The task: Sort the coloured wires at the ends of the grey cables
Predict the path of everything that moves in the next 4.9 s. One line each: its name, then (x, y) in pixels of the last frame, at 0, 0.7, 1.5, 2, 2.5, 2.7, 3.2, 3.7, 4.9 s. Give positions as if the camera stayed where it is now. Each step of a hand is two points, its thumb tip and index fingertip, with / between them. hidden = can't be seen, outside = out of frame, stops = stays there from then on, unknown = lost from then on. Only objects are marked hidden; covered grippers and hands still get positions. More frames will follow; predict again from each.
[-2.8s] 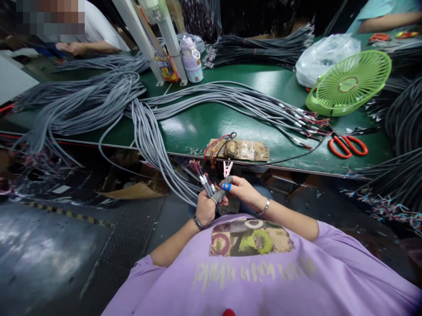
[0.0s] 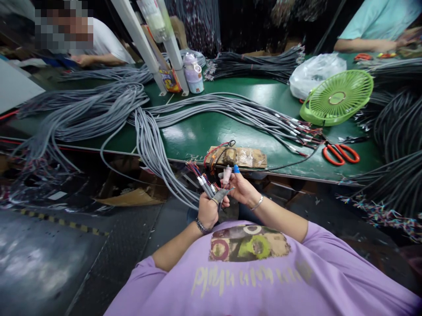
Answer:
left hand: (225, 189)/(225, 194) (228, 196)/(227, 201) (227, 190)/(227, 197) (230, 190)/(227, 194) (224, 194)/(224, 199) (223, 190)/(223, 197) (223, 188)/(224, 193) (225, 188)/(224, 194) (231, 201)/(229, 203)
right hand: (235, 164)/(224, 176) (228, 188)/(228, 191) (231, 166)/(224, 176) (229, 165)/(223, 173) (229, 169)/(225, 175) (234, 167)/(226, 177) (232, 163)/(224, 175) (231, 161)/(222, 173) (224, 194)/(227, 197)

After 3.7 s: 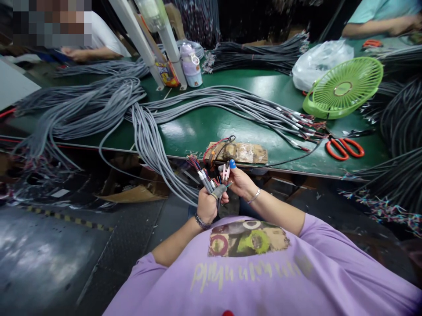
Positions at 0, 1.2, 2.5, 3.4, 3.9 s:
left hand: (224, 185)/(224, 190) (231, 197)/(229, 199) (228, 187)/(228, 191) (228, 195)/(227, 200) (223, 188)/(225, 195)
right hand: (231, 157)/(222, 170) (224, 191)/(227, 193) (229, 162)/(223, 171) (224, 189)/(227, 190) (234, 166)/(228, 178)

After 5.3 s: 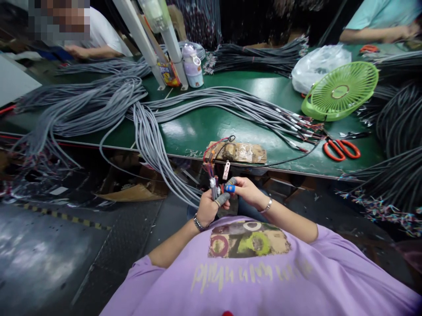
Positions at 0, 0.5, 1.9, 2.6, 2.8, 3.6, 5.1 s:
left hand: (229, 195)/(228, 197) (224, 185)/(225, 192) (218, 195)/(220, 197) (216, 199)/(222, 209) (224, 197)/(227, 206) (221, 190)/(222, 197) (225, 191)/(226, 199)
right hand: (226, 190)/(228, 191) (233, 163)/(227, 174) (223, 185)/(224, 189) (220, 197)/(222, 197) (224, 195)/(225, 194) (223, 191)/(226, 191) (224, 187)/(227, 188)

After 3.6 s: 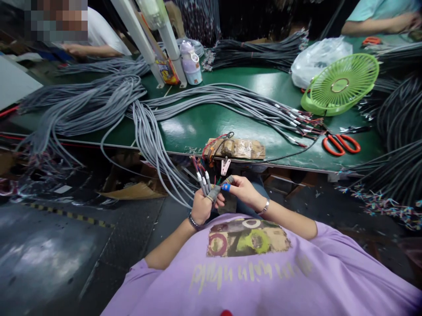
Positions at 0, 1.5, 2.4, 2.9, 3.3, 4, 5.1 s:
right hand: (222, 187)/(225, 187) (222, 183)/(226, 185) (223, 185)/(226, 185) (222, 186)/(224, 189) (219, 185)/(223, 186) (233, 160)/(225, 173) (234, 157)/(221, 170)

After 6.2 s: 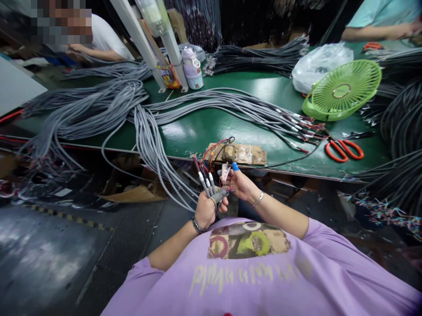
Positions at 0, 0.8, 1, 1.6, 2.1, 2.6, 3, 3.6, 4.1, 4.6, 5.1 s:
left hand: (225, 190)/(225, 199) (225, 187)/(224, 194) (224, 189)/(224, 195) (220, 186)/(221, 195) (220, 190)/(222, 197) (231, 202)/(227, 205) (224, 193)/(225, 197) (217, 191)/(219, 195) (219, 191)/(221, 197) (218, 190)/(221, 196) (226, 186)/(226, 191)
right hand: (233, 161)/(222, 173) (229, 160)/(222, 170) (232, 161)/(222, 171) (227, 163)/(222, 172) (233, 165)/(222, 176) (220, 197)/(222, 196) (226, 193)/(226, 191) (221, 185)/(225, 190) (217, 187)/(221, 189) (231, 178)/(228, 182) (229, 163)/(221, 172)

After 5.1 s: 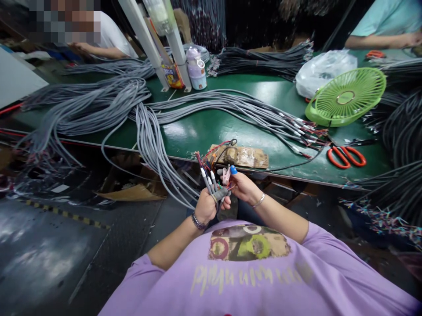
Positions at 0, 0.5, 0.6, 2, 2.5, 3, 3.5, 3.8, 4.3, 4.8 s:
left hand: (227, 188)/(227, 194) (228, 192)/(227, 198) (227, 194)/(227, 201) (223, 194)/(226, 200) (226, 199)/(227, 206) (222, 195)/(223, 200) (220, 192)/(222, 199) (225, 196)/(226, 202) (226, 197)/(225, 206) (221, 194)/(223, 201)
right hand: (231, 166)/(222, 174) (234, 163)/(223, 175) (232, 165)/(223, 174) (231, 176)/(223, 184) (223, 195)/(222, 194) (223, 191)/(228, 195) (223, 191)/(227, 192) (224, 192)/(223, 187) (223, 193)/(225, 187) (230, 179)/(227, 184)

